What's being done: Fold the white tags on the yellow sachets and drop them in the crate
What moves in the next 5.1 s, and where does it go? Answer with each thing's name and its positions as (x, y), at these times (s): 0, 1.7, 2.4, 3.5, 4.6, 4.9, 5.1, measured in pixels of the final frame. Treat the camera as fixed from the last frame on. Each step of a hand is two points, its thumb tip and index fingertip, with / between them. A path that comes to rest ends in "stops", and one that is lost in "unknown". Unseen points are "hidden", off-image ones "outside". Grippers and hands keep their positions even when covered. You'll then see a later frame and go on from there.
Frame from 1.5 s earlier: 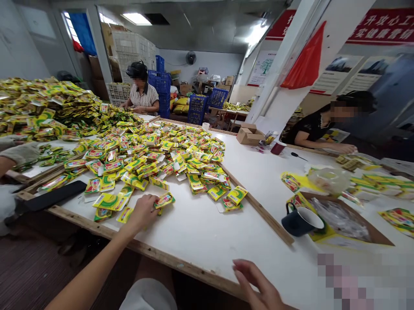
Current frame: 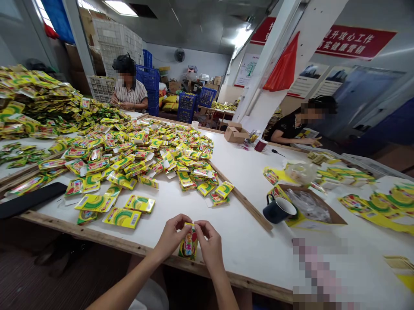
yellow sachet: (123, 218) (145, 225) (191, 236) (183, 238) (236, 273) hidden hidden
yellow sachet: (140, 203) (140, 203) (140, 203) (140, 203) (140, 203) (184, 203) (189, 241)
left hand: (192, 224)/(193, 224) (152, 228)/(150, 217) (190, 234)/(187, 224) (184, 228)/(187, 219) (179, 219)/(188, 209) (184, 209)/(188, 212) (189, 217)/(191, 223)
right hand: (196, 224)/(194, 225) (218, 265)/(215, 254) (194, 233)/(197, 225) (192, 228)/(190, 223) (240, 258)/(237, 260) (249, 270)/(246, 266) (207, 241)/(207, 235)

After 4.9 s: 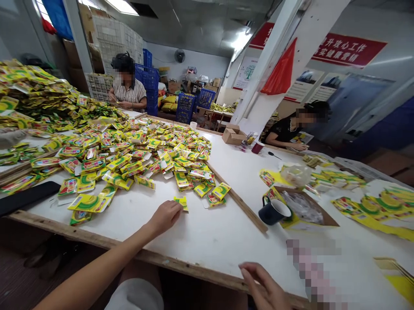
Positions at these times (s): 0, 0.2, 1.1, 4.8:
yellow sachet: (181, 204) (185, 242) (184, 242) hidden
left hand: (181, 210)/(184, 212) (185, 218)/(187, 223) (184, 232)/(186, 228) (156, 178)/(155, 173)
right hand: (244, 271)/(241, 267) (203, 242)/(204, 236) (191, 230)/(188, 229) unknown

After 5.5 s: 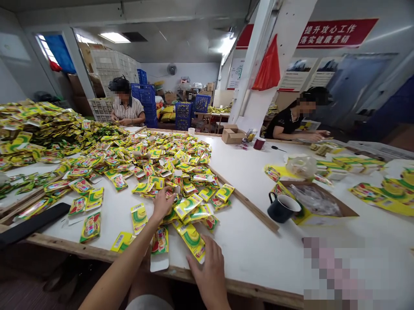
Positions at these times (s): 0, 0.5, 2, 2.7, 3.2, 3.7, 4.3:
yellow sachet: (192, 240) (209, 236) (226, 258) (228, 258) (235, 263) hidden hidden
yellow sachet: (175, 204) (188, 210) (188, 210) (188, 210) (188, 210) (200, 214) (220, 256)
right hand: (192, 252)/(198, 238) (215, 241)/(218, 235) (230, 239)/(225, 241) (234, 243)/(232, 244) (252, 262)/(248, 258) unknown

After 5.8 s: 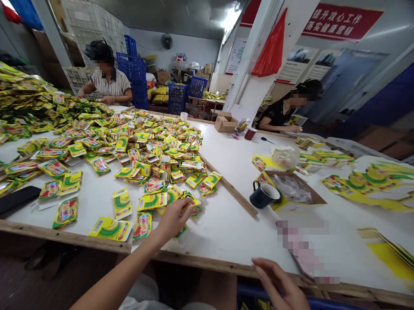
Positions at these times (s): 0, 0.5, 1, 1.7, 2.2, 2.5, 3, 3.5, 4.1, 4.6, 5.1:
yellow sachet: (183, 205) (210, 244) (212, 247) (223, 247) hidden hidden hidden hidden hidden hidden hidden
yellow sachet: hidden (193, 205) (193, 205) (193, 205) (209, 213) (211, 238) (208, 241) (207, 244) (208, 242) (228, 253) hidden
yellow sachet: (182, 224) (182, 224) (182, 224) (182, 224) (182, 224) (182, 224) (182, 224) (182, 224) (182, 224) (182, 224) (197, 224)
left hand: (194, 208)/(195, 203) (207, 236)/(215, 232) (211, 234)/(215, 230) (206, 230)/(215, 223) (211, 226)/(208, 201) (215, 240)/(206, 218) (208, 227)/(210, 222) (208, 227)/(209, 225) (207, 223)/(209, 226) (194, 225)/(207, 223) (195, 236)/(194, 215)
right hand: (257, 270)/(255, 261) (218, 238)/(215, 231) (218, 235)/(214, 230) (236, 248)/(232, 243) unknown

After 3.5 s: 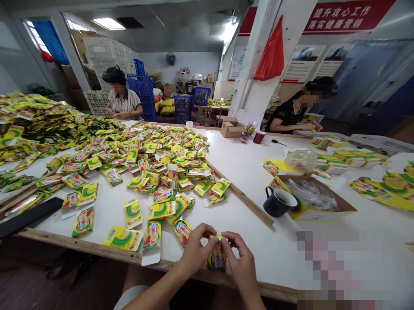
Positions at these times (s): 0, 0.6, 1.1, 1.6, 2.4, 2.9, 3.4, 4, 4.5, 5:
yellow sachet: (217, 255) (218, 252) (239, 265) hidden hidden hidden hidden hidden hidden hidden
yellow sachet: (182, 231) (182, 231) (182, 231) (201, 230) (214, 255) (216, 257) (259, 275) hidden hidden hidden
yellow sachet: (162, 210) (162, 210) (162, 210) (162, 210) (162, 210) (162, 210) (162, 210) (194, 232) (205, 250) (205, 253)
left hand: (216, 237)/(218, 234) (216, 232)/(218, 235) (202, 234)/(216, 232) (204, 246)/(202, 224) (212, 237)/(216, 234) (215, 232)/(216, 234) (194, 230)/(197, 216) (188, 221)/(188, 210) (202, 240)/(205, 233) (205, 237)/(207, 235)
right hand: (224, 237)/(222, 235) (225, 236)/(223, 236) (250, 253)/(246, 250) unknown

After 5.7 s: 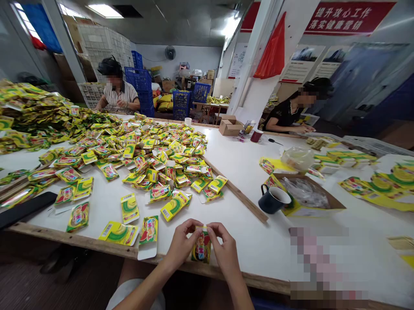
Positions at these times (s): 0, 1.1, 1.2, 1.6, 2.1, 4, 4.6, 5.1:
yellow sachet: (148, 231) (154, 240) (166, 235) (188, 242) (186, 244) hidden hidden hidden
yellow sachet: (175, 205) (175, 205) (175, 205) (175, 205) (175, 205) (180, 219) (185, 240) (183, 243)
left hand: (202, 228)/(204, 227) (150, 247)/(170, 230) (169, 246)/(176, 220) (185, 238)/(186, 224) (186, 229)/(187, 225) (178, 211)/(174, 206) (184, 228)/(185, 225) (185, 225)/(187, 226)

